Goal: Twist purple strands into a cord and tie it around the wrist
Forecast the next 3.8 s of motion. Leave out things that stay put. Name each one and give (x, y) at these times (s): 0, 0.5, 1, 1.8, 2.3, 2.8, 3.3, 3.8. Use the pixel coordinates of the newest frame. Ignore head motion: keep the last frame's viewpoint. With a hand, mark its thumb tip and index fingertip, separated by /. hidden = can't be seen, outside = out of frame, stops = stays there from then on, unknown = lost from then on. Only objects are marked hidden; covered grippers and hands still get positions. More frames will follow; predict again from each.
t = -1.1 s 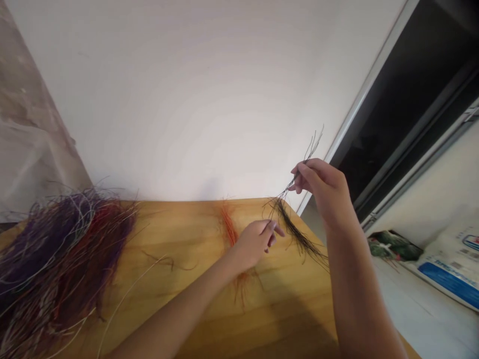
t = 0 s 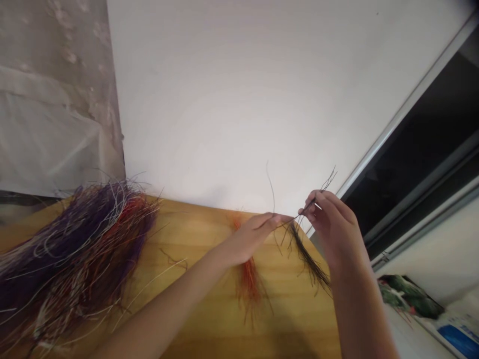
small bunch of black strands: (314, 198) (328, 206) (281, 217) (274, 205) (276, 214) (293, 213) (324, 206) (316, 220)
left hand: (281, 213)/(296, 223) (275, 217)/(266, 234) (271, 209)/(269, 227) (273, 213)/(269, 229) (277, 221)/(275, 236) (295, 231)/(288, 248) (309, 263)/(313, 288) (254, 209)/(258, 218)
right hand: (314, 195)/(312, 202) (349, 198)/(346, 202) (288, 202)/(282, 212) (278, 202)/(277, 195) (271, 214)/(269, 223) (289, 217)/(288, 224) (319, 206)/(321, 211) (311, 213)/(311, 215)

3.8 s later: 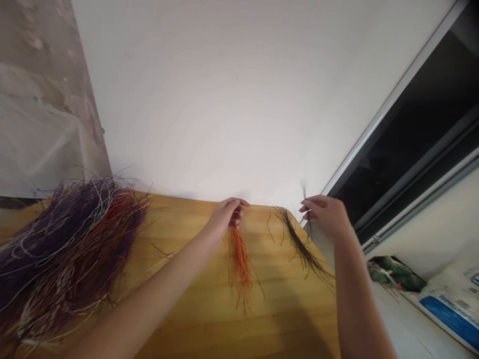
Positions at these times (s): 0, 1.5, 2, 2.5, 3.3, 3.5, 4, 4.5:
small bunch of black strands: (306, 207) (285, 221) hidden hidden hidden hidden hidden hidden
left hand: (244, 199)/(248, 208) (230, 189)/(239, 193) unknown
right hand: (301, 201)/(301, 203) (283, 223)/(285, 219) (282, 227)/(286, 222) (281, 226)/(286, 220) (294, 240)/(296, 233) (300, 255)/(302, 249) unknown

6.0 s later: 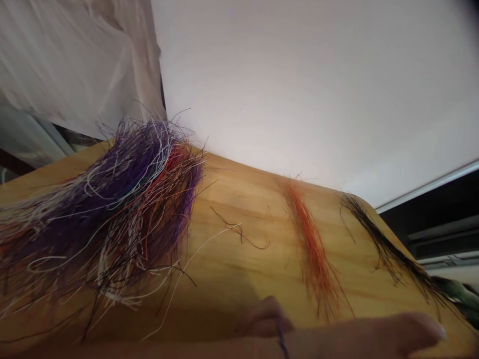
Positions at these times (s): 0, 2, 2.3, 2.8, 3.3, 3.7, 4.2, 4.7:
twisted purple cord: hidden (253, 320) (246, 299) (272, 281) (229, 293) (202, 299) (216, 298) (221, 306)

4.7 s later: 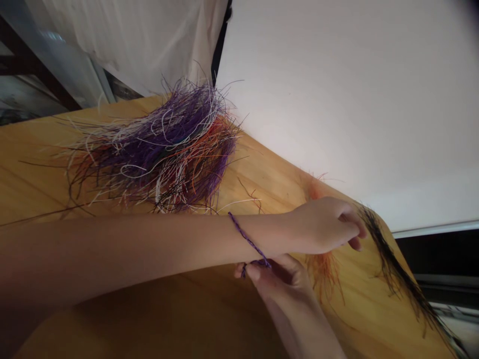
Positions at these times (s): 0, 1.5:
twisted purple cord: (251, 242) (271, 245)
right hand: (247, 265)/(248, 259) (241, 281)/(253, 275)

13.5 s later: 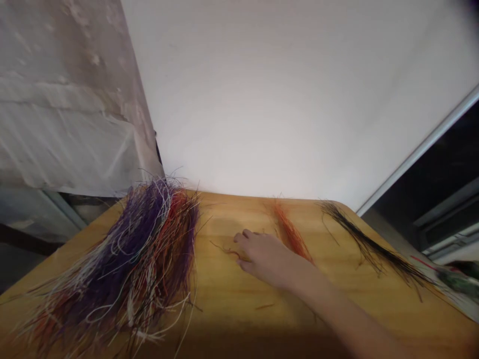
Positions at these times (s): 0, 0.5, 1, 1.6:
single orange strand: (235, 251) (247, 217) (276, 208) (282, 218)
right hand: (238, 260)/(237, 255) (250, 209)/(250, 208) (275, 189)/(277, 194) (279, 199)/(278, 204)

